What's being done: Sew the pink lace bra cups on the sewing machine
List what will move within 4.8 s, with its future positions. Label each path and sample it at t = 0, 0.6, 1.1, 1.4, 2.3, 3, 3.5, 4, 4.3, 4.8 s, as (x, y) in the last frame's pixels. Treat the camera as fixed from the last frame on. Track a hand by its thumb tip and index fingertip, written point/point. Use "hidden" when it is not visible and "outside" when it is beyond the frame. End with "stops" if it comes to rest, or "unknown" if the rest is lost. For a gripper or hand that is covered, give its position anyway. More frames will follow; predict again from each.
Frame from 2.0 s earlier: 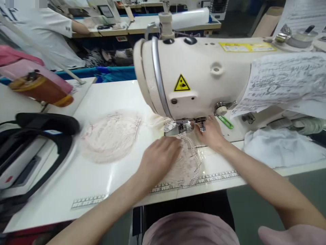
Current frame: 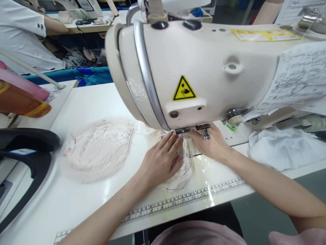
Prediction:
pink lace bra cup: (179, 163) (173, 153) (175, 147) (172, 146) (170, 143) (167, 140) (164, 137) (164, 138) (163, 137) (162, 136)
left hand: (181, 155)/(183, 137) (167, 182)/(174, 176) (182, 159)/(181, 159) (177, 157)/(180, 159) (179, 159)/(183, 154) (177, 156)/(179, 153) (168, 150)/(176, 146) (174, 150)/(179, 138) (177, 152)/(182, 139) (179, 150)/(182, 138)
right hand: (198, 133)/(186, 134) (196, 152)/(189, 154) (192, 151)/(192, 153) (187, 153)/(184, 152) (192, 147)/(186, 149) (185, 151)/(183, 153) (184, 150)/(176, 152) (184, 146)/(179, 147) (188, 144)/(183, 146) (190, 138)/(185, 141)

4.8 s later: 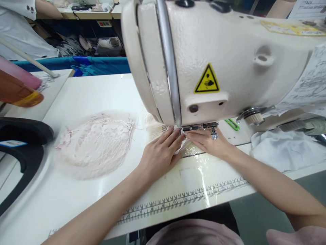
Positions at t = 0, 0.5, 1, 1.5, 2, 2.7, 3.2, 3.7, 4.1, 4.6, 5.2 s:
pink lace bra cup: (165, 133) (165, 132) (163, 130) (160, 129) (157, 129) (158, 130) (160, 131) (159, 129) (158, 128) (157, 127) (155, 130)
left hand: (182, 148)/(186, 136) (180, 148)/(184, 145) (175, 147)/(179, 143) (172, 144)/(178, 140) (175, 145)/(181, 135) (178, 146)/(185, 135) (177, 146)/(184, 141) (171, 143)/(179, 136) (176, 145)/(182, 139) (177, 146)/(182, 143) (178, 149)/(184, 139)
right hand: (193, 136)/(188, 139) (194, 137)/(187, 139) (186, 145)/(181, 147) (186, 144)/(181, 147) (191, 141)/(184, 146) (195, 136)/(187, 136) (196, 136)/(188, 137) (184, 144)/(181, 141) (190, 139)/(182, 141) (187, 141)/(183, 143) (184, 150)/(183, 148)

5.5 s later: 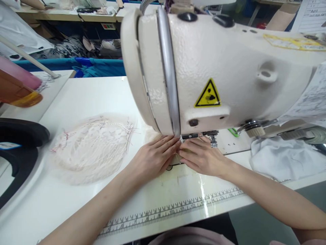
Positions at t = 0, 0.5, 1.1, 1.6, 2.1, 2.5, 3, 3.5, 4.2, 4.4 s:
pink lace bra cup: (153, 135) (153, 130) (153, 126) (154, 124) (154, 120) (156, 121) (154, 123) (153, 124) (153, 129) (152, 128)
left hand: (175, 154)/(182, 145) (176, 152)/(181, 142) (178, 153)/(182, 142) (179, 153)/(182, 142) (180, 150)/(182, 140) stops
right hand: (182, 158)/(181, 154) (183, 156)/(181, 152) (185, 153)/(183, 149) (187, 150)/(184, 146) (188, 147)/(183, 141) (188, 148)/(183, 143) (183, 154)/(182, 144) (187, 146)/(186, 139) stops

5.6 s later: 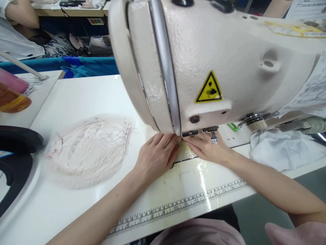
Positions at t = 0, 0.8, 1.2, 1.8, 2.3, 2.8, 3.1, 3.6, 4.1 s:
pink lace bra cup: (150, 132) (151, 133) (151, 134) (151, 134) (150, 133) (149, 132) (148, 131) (148, 123) (151, 117)
right hand: (190, 141)/(184, 137) (196, 139)/(180, 132) (196, 139)/(182, 134) (199, 140)/(183, 133) (200, 141)/(183, 133) (198, 141)/(182, 134) stops

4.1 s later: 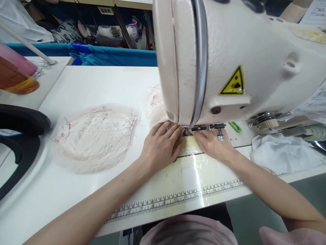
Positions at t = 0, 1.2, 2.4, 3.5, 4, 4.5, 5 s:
pink lace bra cup: (159, 110) (165, 125) (165, 125) (165, 125) (165, 125) hidden hidden
pink lace bra cup: (95, 139) (104, 139) (175, 155) (175, 151) (176, 139) stops
left hand: (183, 141)/(183, 129) (106, 136)/(118, 135) (184, 145)/(187, 132) (174, 157)/(186, 147) (171, 156)/(172, 143) (174, 141)/(179, 146) (176, 148)/(189, 137)
right hand: (200, 136)/(191, 130) (205, 132)/(196, 126) (199, 139)/(189, 137) (200, 137)/(191, 139) (196, 143)/(190, 145) (196, 141)/(186, 143) (194, 141)/(188, 146)

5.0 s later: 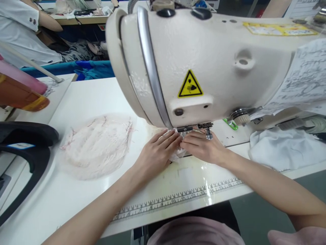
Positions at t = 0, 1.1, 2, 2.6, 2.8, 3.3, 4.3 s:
pink lace bra cup: (171, 141) (166, 136) (161, 133) (157, 130) (155, 126) (156, 123) (155, 127)
left hand: (171, 150)/(184, 138) (176, 149)/(184, 138) (171, 148)/(177, 135) (175, 150)/(178, 135) (176, 150)/(178, 136) (174, 149)/(179, 135) (170, 149)/(177, 143)
right hand: (188, 142)/(183, 147) (192, 138)/(188, 140) (186, 142)/(180, 145) (188, 141)/(182, 143) (190, 139)/(184, 140) (192, 136)/(186, 137) (186, 142)/(180, 145)

